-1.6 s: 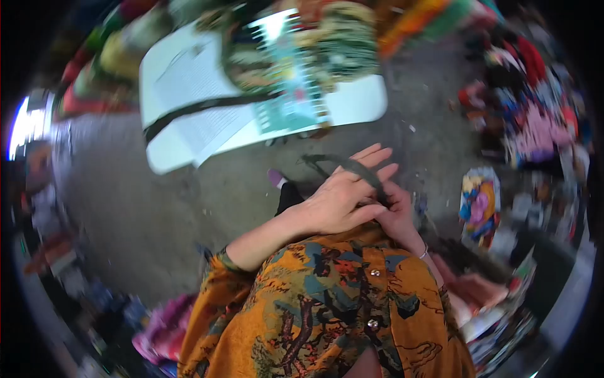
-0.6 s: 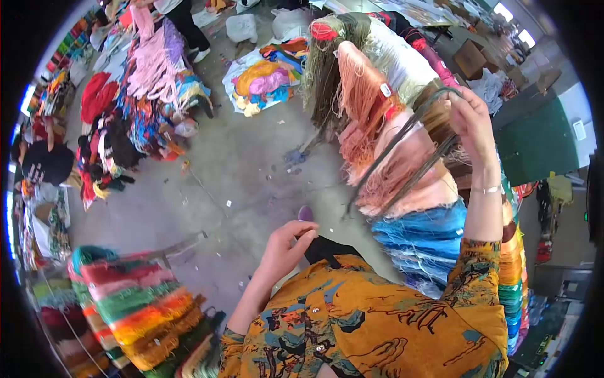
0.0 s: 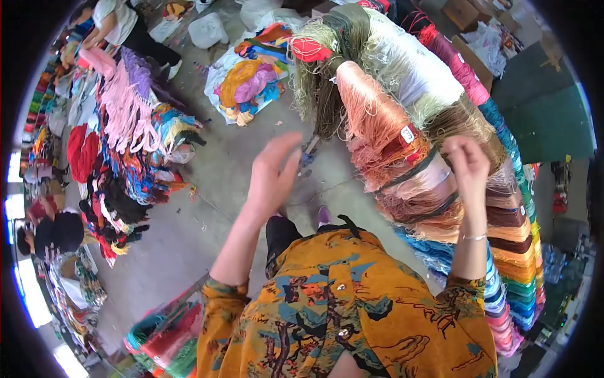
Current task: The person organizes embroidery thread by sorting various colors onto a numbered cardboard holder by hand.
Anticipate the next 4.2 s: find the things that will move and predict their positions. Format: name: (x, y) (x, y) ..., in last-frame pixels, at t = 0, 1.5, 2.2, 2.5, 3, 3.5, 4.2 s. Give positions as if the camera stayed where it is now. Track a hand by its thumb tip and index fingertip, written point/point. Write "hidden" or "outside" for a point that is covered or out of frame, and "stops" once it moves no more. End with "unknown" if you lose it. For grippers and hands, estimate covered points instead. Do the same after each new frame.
dark green thread bundle: (429, 159) (418, 171) stops
olive-brown thread bundle: hidden (315, 93) (321, 95) (323, 94) (326, 89) stops
left hand: (297, 155)/(299, 139) (334, 64)/(355, 62) (327, 76)/(328, 73) (326, 70)/(327, 67) (333, 50)/(336, 46) (334, 64)/(351, 59) (335, 62)/(349, 60)
right hand: (452, 144)/(447, 142) (307, 99)/(306, 98) (314, 105)/(312, 104) (320, 108)/(318, 108) (319, 106)/(318, 106) (325, 108)/(335, 108) (323, 108)/(324, 109)

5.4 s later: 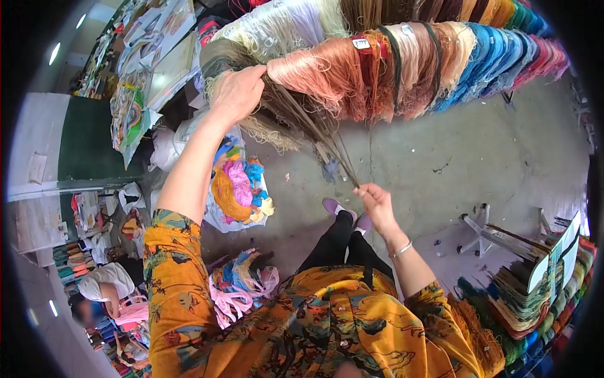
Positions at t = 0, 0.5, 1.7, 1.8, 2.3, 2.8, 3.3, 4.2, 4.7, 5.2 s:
olive-brown thread bundle: (318, 135) (325, 142) (335, 158) (334, 158) (327, 150) (326, 142) (331, 142) (338, 144) (338, 146) (342, 151)
left hand: (263, 77)/(266, 69) (264, 70)/(263, 70) (264, 68)/(261, 71) (263, 68)/(260, 72) (270, 62)/(279, 66) (283, 74)/(286, 84) (278, 42)/(278, 59) (277, 55)/(265, 53) (280, 59)/(269, 58) (280, 61)/(270, 59)
right hand: (360, 192)/(356, 194) (373, 205)/(367, 207) (393, 241)/(387, 243) (391, 241)/(386, 243) (384, 215)/(379, 213) (382, 209)/(379, 208) (387, 202)/(384, 201) (392, 200)/(388, 196) (396, 208)/(393, 204) (397, 218)/(392, 215)

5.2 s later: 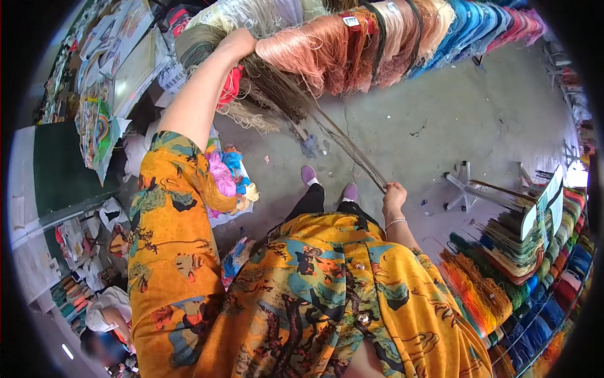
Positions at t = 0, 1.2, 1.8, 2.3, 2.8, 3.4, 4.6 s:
olive-brown thread bundle: (327, 126) (332, 128) (335, 130) (339, 132) (331, 135) (322, 134) (400, 181)
left hand: (261, 43)/(247, 42) (285, 103)/(285, 102) (314, 114)/(308, 113) (321, 116)/(322, 117) (289, 120)/(289, 121) (305, 152)/(300, 152) (245, 54)/(248, 55)
right hand: (390, 184)/(385, 182) (399, 185)/(396, 186) (399, 187)/(396, 187) (399, 187)/(396, 186) (394, 180)/(390, 178) (381, 175)/(377, 174) (443, 226)/(442, 225)

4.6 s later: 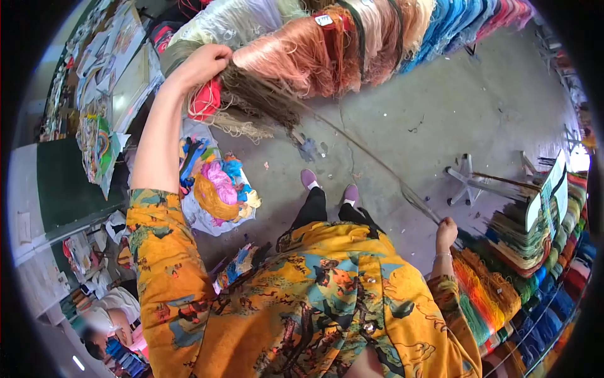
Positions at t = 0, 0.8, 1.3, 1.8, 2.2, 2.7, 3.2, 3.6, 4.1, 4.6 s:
olive-brown thread bundle: (396, 178) (456, 260) (506, 228) (526, 226) (489, 200) (486, 156) (444, 147) (323, 115) (276, 88) (297, 99)
left hand: (223, 64)/(227, 64) (253, 69)/(241, 56) (362, 136)/(374, 116) (473, 194)/(482, 180) (478, 198)/(473, 197) (348, 158)/(351, 161) (288, 136)/(292, 128) (231, 70)/(229, 55) (231, 69)/(228, 64) (230, 69)/(228, 66)
right hand: (444, 221)/(443, 221) (467, 256)/(464, 255) (513, 237)/(518, 222) (525, 239)/(531, 205) (501, 212)/(499, 200) (551, 167)/(544, 174) (496, 152)/(495, 165) (308, 123)/(303, 117) (262, 98)/(265, 94) (286, 111)/(285, 108)

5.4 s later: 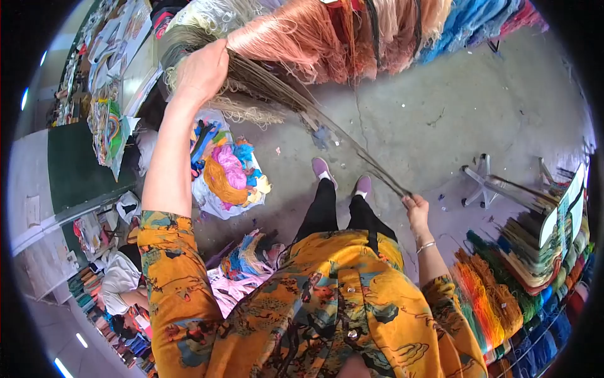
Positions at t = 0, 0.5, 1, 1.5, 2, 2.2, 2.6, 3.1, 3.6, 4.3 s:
olive-brown thread bundle: (389, 178) (402, 206) (414, 199) (424, 192) (413, 205) (422, 222) (441, 244) (497, 258) (505, 247) (493, 245)
left hand: (225, 49)/(223, 48) (223, 48)/(222, 48) (225, 55)/(231, 49) (227, 54)/(231, 46) (222, 39)/(220, 36) (224, 39)/(221, 36) (230, 30)/(230, 28) (228, 29)/(228, 30) (219, 48)/(230, 40) (225, 45)/(242, 33)
right hand: (406, 195)/(403, 200) (412, 223)/(410, 224) (426, 223)/(425, 223) (431, 207)/(427, 206) (421, 222)/(419, 225) (430, 239)/(429, 239) (441, 255)/(442, 262) (513, 283)/(515, 279) (521, 265)/(521, 262) (515, 267)/(516, 265)

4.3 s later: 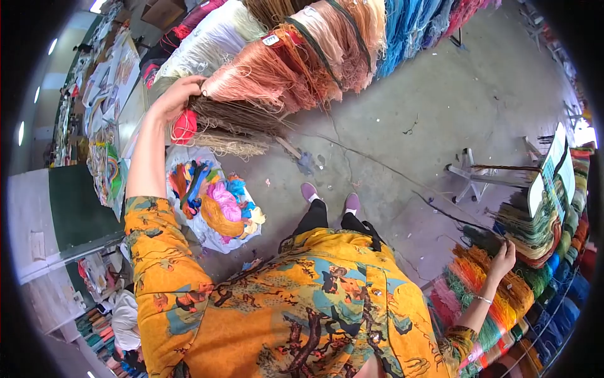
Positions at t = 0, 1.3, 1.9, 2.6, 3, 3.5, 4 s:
olive-brown thread bundle: (478, 227) (479, 253) (508, 211) (498, 113) (507, 72) (561, 73) hidden
left hand: (200, 93)/(213, 81) (193, 68)/(195, 51) (497, 212)/(499, 207) (385, 129)/(386, 136) (383, 99)/(384, 106) (511, 34)/(511, 25) unknown
right hand: (506, 241)/(507, 239) (489, 260)/(490, 261) (502, 220)/(501, 216) unknown

